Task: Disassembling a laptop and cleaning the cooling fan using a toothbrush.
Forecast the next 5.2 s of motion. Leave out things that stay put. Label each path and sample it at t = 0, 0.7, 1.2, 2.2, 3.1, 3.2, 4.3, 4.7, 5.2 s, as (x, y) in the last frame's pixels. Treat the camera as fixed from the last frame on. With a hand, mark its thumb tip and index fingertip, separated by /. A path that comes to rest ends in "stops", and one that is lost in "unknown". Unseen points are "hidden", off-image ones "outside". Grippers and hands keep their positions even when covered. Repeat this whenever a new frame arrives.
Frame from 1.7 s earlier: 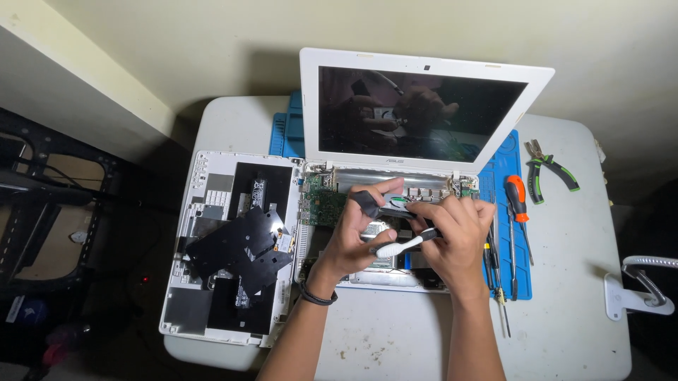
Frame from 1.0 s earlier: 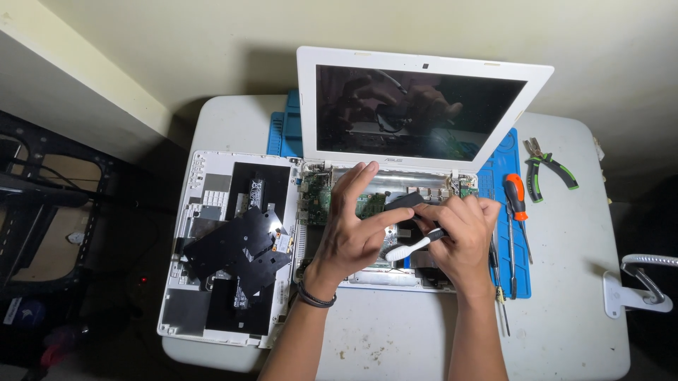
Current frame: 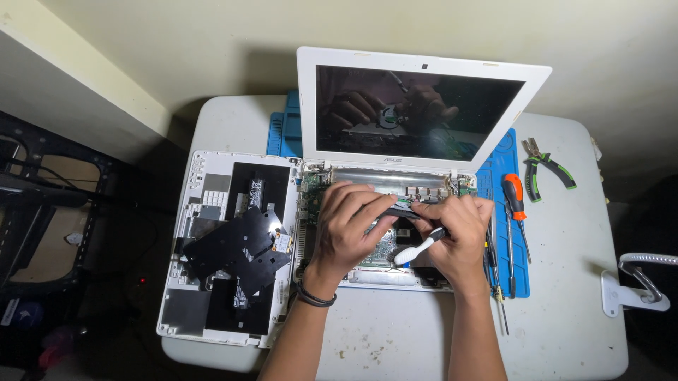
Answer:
white and black toothbrush: (423, 247) (429, 249) (448, 224) (430, 214) (438, 209) (433, 210) (409, 211) (411, 210) (432, 207)
black laptop cooling fan: (397, 211) (392, 216) (381, 208) (378, 208) stops
left hand: (395, 214)/(396, 198) (395, 216)/(401, 207) (379, 207)/(388, 199) (374, 206)/(388, 200) stops
right hand: (408, 214)/(413, 210) (403, 220)/(406, 214) (441, 231)/(447, 203) (451, 208)/(449, 210) (457, 205)/(448, 207) (454, 207)/(446, 206) (430, 207)/(432, 209) (431, 206)/(436, 210) (452, 203)/(456, 207)

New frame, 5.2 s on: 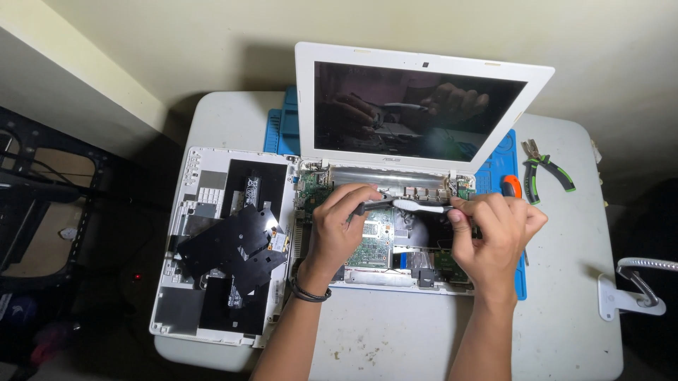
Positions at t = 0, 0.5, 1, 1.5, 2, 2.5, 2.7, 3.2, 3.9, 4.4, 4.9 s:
white and black toothbrush: (430, 208) (441, 201) (404, 247) (432, 229) (414, 217) (425, 211) (405, 213) (418, 209) (411, 211) (413, 209) (450, 199)
left hand: (367, 204)/(380, 196) (367, 202)/(380, 196) (388, 214)/(396, 202) (378, 208)/(389, 200) (370, 203)/(388, 200) (365, 203)/(381, 196) (373, 204)/(391, 198) (365, 202)/(380, 194) (367, 204)/(382, 197) (368, 205)/(385, 196) (363, 201)/(376, 193)
right hand: (450, 204)/(454, 209) (461, 202)/(453, 204) (402, 215)/(405, 209) (420, 242)/(427, 204) (428, 215)/(438, 215) (441, 208)/(452, 212) (417, 211)/(432, 213) (431, 206)/(445, 208) (420, 210)/(437, 211) (423, 207)/(438, 208) (466, 200)/(470, 209)

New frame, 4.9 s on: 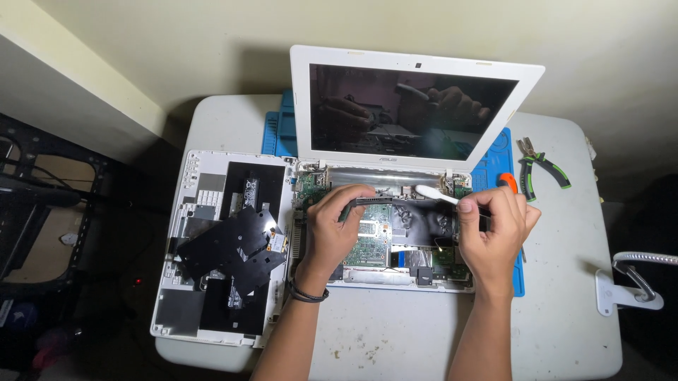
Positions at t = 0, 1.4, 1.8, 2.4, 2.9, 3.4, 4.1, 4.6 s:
white and black toothbrush: (447, 198) (415, 215) (412, 210) (420, 207) (425, 211) (401, 212) (414, 207) (399, 211)
left hand: (361, 200)/(373, 193) (373, 205)/(384, 201) (366, 202)/(380, 197) (362, 202)/(374, 194) (365, 204)/(378, 198) stops
right hand: (462, 199)/(466, 207) (436, 220)/(430, 213) (432, 213)/(428, 208) (441, 208)/(438, 202) (445, 210)/(440, 205) (422, 212)/(418, 206) (437, 208)/(432, 204) (422, 211)/(416, 205)

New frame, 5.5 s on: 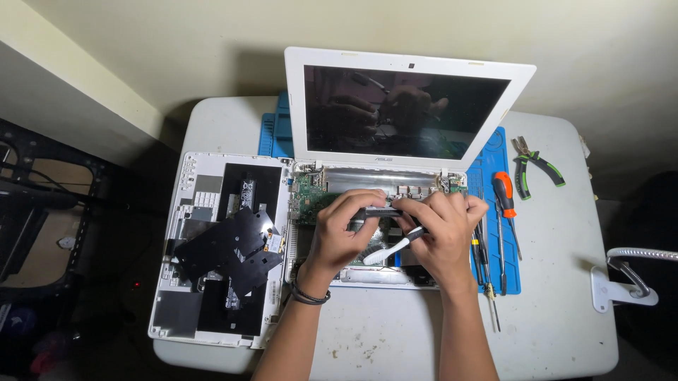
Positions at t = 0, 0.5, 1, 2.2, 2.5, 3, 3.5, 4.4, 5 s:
white and black toothbrush: (396, 247) (432, 222) (409, 215) (416, 213) (404, 215) (436, 214) (405, 254) (419, 210) (420, 211)
left hand: (378, 211)/(386, 203) (373, 208)/(382, 202) (365, 206)/(380, 202) (360, 206)/(378, 200) (362, 205)/(379, 200) (360, 200)/(371, 196) (382, 213)/(388, 206) (366, 204)/(376, 200) (365, 202)/(374, 197)
right hand: (395, 213)/(398, 205) (439, 231)/(433, 198) (424, 210)/(437, 210) (431, 207)/(443, 214) (418, 209)/(432, 214) (433, 216)/(449, 202) (392, 217)/(396, 206) (432, 205)/(438, 212) (431, 205)/(442, 211)

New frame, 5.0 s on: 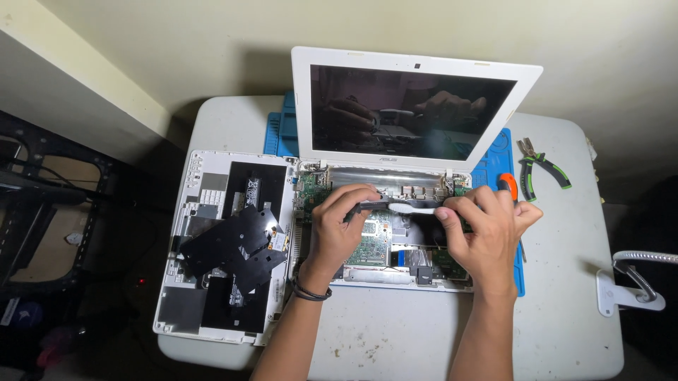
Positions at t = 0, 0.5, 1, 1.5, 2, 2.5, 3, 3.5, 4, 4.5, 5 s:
white and black toothbrush: (425, 211) (420, 209) (450, 195) (406, 248) (428, 217) (416, 214) (402, 216) (431, 212) (409, 247) (450, 205) (416, 207)
left hand: (370, 201)/(379, 196) (372, 203)/(381, 197) (364, 203)/(374, 193) (385, 214)/(389, 201) (377, 207)/(385, 202) (375, 204)/(383, 199) (379, 207)/(386, 201) (371, 202)/(381, 196) (388, 213)/(390, 203) (375, 205)/(384, 200) (359, 197)/(374, 193)
right hand: (436, 206)/(447, 211) (433, 204)/(443, 211) (470, 196)/(468, 215) (397, 213)/(401, 207) (436, 214)/(446, 216) (424, 212)/(435, 214) (409, 212)/(423, 218) (427, 218)/(436, 206) (396, 218)/(402, 209) (463, 216)/(454, 215) (438, 211)/(424, 201)

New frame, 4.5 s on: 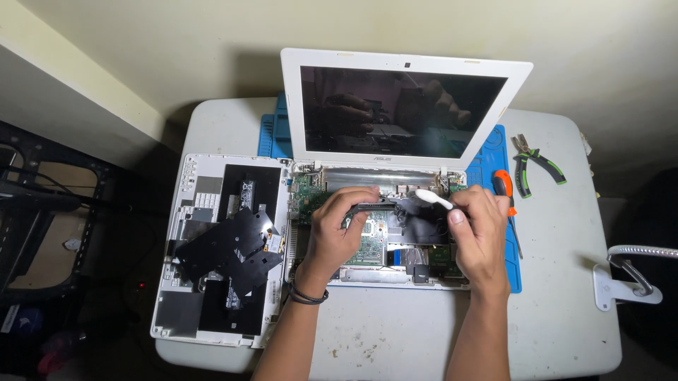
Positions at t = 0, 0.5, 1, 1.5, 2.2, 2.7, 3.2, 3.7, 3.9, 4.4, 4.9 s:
white and black toothbrush: (444, 202) (411, 205) (407, 206) (395, 209) (400, 224) (414, 217) (414, 207) (405, 208) (409, 207) (433, 200) (416, 204)
left hand: (369, 204)/(378, 200) (352, 197)/(367, 192) (357, 201)/(372, 195) (358, 199)/(372, 193) (358, 204)/(374, 197) (365, 204)/(373, 198) (366, 202)/(374, 197) (365, 200)/(374, 196) (360, 198)/(370, 194) (357, 198)/(366, 192) (363, 200)/(374, 195)
right hand: (457, 214)/(449, 212) (432, 209)/(418, 199) (436, 205)/(420, 205) (425, 206)/(409, 209) (391, 216)/(396, 199) (429, 211)/(425, 204) (424, 204)/(435, 208) (415, 206)/(429, 208) (417, 204)/(433, 209) (444, 198)/(459, 205) (427, 202)/(444, 207)

